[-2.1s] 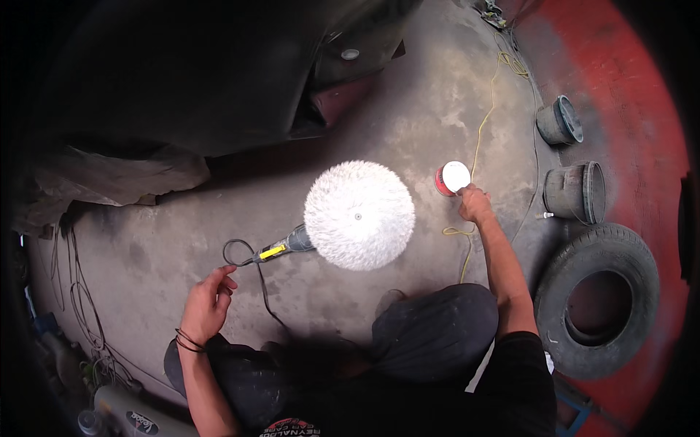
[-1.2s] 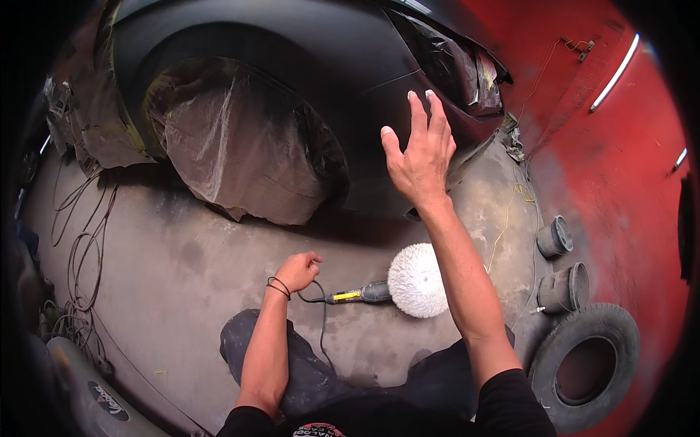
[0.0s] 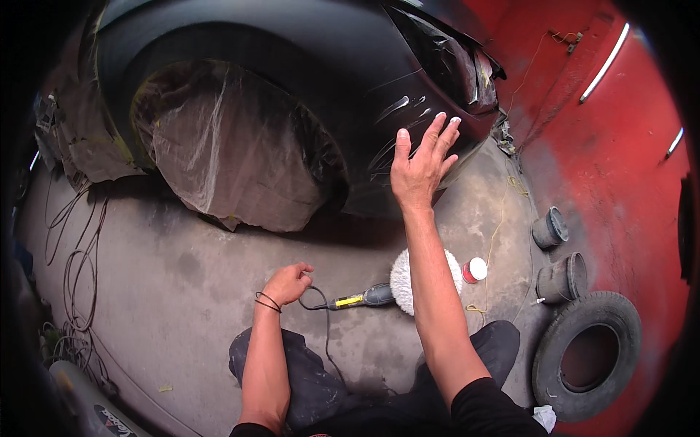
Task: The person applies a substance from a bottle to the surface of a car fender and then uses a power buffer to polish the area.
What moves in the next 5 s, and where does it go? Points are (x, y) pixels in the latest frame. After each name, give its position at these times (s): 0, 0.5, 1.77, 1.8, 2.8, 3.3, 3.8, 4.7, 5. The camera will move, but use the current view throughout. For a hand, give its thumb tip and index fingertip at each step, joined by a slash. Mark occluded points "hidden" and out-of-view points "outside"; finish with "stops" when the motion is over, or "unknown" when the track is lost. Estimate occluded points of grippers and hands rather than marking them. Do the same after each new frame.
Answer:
left hand: (304, 280)/(308, 270) (308, 277)/(311, 269) (305, 279)/(307, 272) (303, 279)/(305, 272) (316, 275)/(316, 268) (313, 275)/(312, 266) (312, 277)/(309, 272) (329, 256)/(324, 259) (328, 257)/(322, 261)
right hand: (400, 133)/(444, 115) (393, 162)/(424, 134) (411, 221)/(376, 212) (413, 218)/(374, 208) (346, 159)/(356, 121) (381, 216)/(406, 193) (384, 198)/(402, 203) (368, 139)/(384, 110) (320, 65)/(346, 28)

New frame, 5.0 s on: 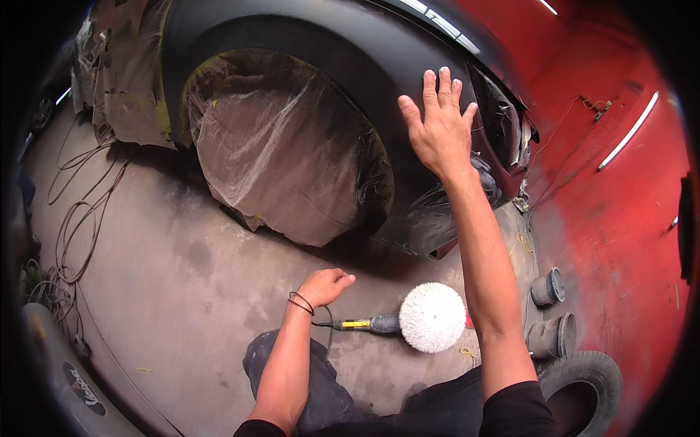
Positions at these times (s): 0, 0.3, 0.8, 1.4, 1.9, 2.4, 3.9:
left hand: (352, 279)/(343, 281) (343, 280)/(335, 282) (337, 281)/(330, 284) (342, 303)/(331, 298) (358, 320)/(345, 313) (351, 307)/(338, 298) (313, 291)/(307, 285)
right hand: (403, 102)/(431, 74) (360, 156)/(371, 109) (436, 272)/(437, 245) (477, 347)/(481, 337) (474, 332)/(472, 318) (486, 304)/(487, 283) (337, 68)/(357, 40)

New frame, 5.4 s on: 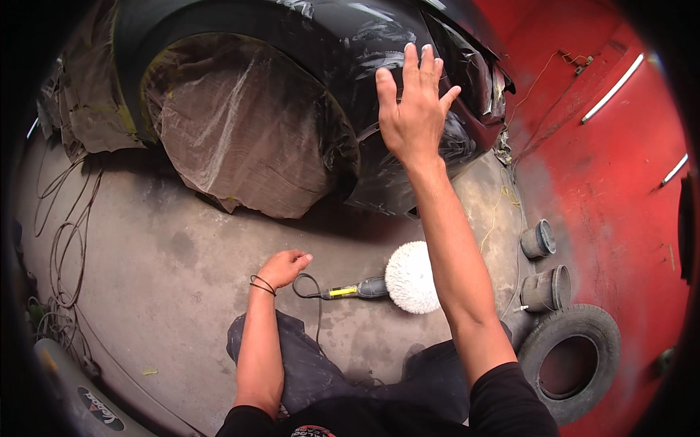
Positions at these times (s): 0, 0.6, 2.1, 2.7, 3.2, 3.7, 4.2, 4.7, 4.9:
red tub of white polishing compound: (464, 272) (464, 272) (464, 272) (464, 272) (464, 272) (464, 272) (458, 271) (476, 248) (466, 233)
left hand: (308, 257)/(303, 258) (314, 254)/(307, 254) (327, 264)/(319, 265) (345, 265)/(336, 268) (340, 260)/(332, 264) (349, 274)/(337, 266) (379, 310)/(360, 302) (422, 318)/(394, 309) (434, 327)/(414, 317)
right hand: (378, 76)/(414, 50) (371, 213)/(385, 191) (391, 283)/(397, 267) (396, 302)/(398, 280) (407, 299)/(404, 285) (488, 281)/(492, 261) (453, 281)/(462, 259) (475, 253)/(479, 231) (467, 239)/(468, 210)

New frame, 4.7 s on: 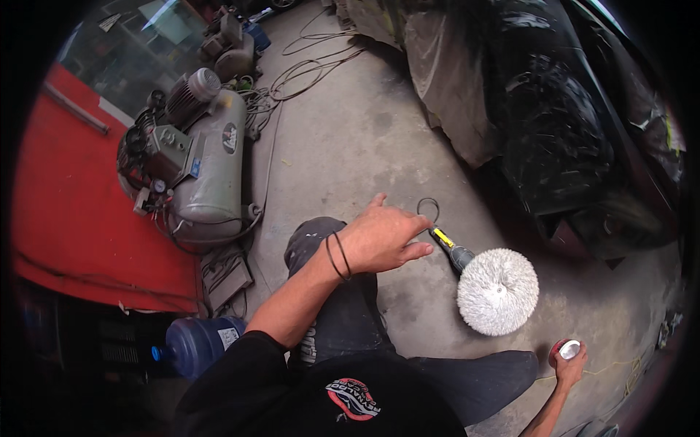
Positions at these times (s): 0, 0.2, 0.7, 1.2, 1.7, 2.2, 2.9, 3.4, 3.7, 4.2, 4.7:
red tub of white polishing compound: (565, 353) (568, 306) (586, 361) outside outside stops
small white spray bottle: outside outside outside outside outside outside (561, 359) (465, 164) (445, 134) (455, 176) (491, 182)
left hand: (428, 250)/(424, 227) (428, 280)/(433, 261) (410, 260)/(418, 244) (403, 250)/(409, 237) (416, 268)/(419, 257) (375, 256)/(368, 250) (512, 335)/(537, 315) (474, 184)/(474, 182) (454, 150)/(456, 154) (456, 201)/(466, 202) (444, 184)/(458, 185)
right hand: (559, 357)/(584, 343) (564, 315)/(592, 288) (573, 365)/(603, 364) outside outside outside (541, 385)/(557, 361) (527, 244)/(536, 242) (515, 221)/(526, 223) (452, 186)/(473, 193) (500, 194)/(521, 198)

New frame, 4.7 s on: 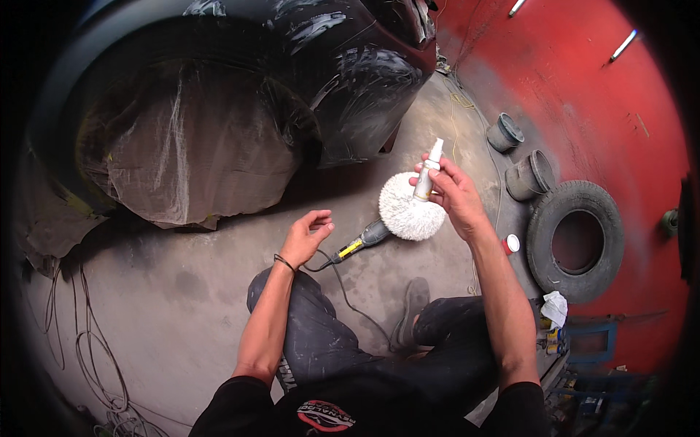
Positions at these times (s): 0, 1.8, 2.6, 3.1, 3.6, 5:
small white spray bottle: (428, 173) (333, 193) (341, 193) (346, 186) (421, 151) (427, 149)
left hand: (331, 228)/(330, 215) outside (431, 286)/(446, 281) (402, 264)/(405, 273) (133, 52)/(156, 39) (196, 130)/(172, 106)
right hand: (432, 171)/(423, 158) (338, 198)/(328, 184) (343, 195)/(337, 185) (349, 190)/(344, 180) (449, 137)/(410, 140) (445, 130)/(425, 139)

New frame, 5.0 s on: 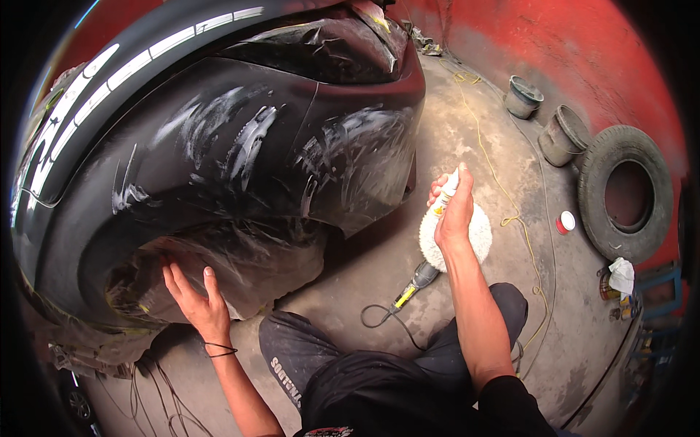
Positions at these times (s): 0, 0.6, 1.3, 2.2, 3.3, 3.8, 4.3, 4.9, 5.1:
power buffer with white wool pad: (435, 252) (435, 252) (435, 252) (435, 252) (460, 250) (446, 263) (372, 301) (236, 307) (219, 250)
small white spray bottle: (446, 193) (418, 250) (408, 248) (381, 276) (279, 315) (278, 311) (278, 311) hidden hidden
left hand: (204, 271)/(172, 259) (208, 271)/(173, 260) (216, 277)/(176, 256) (214, 273)/(178, 254) (288, 317)/(279, 311) (284, 336)/(282, 329) (361, 344)/(380, 304) (230, 367)/(242, 311) (282, 421)/(280, 283)
right hand: (460, 165)/(441, 184) (423, 227)/(413, 243) (426, 221)/(405, 240) (385, 249)/(374, 265) (434, 271)/(448, 272) (424, 268)/(431, 261) (397, 329)/(397, 294) (341, 376)/(346, 323) (336, 380)/(336, 313)

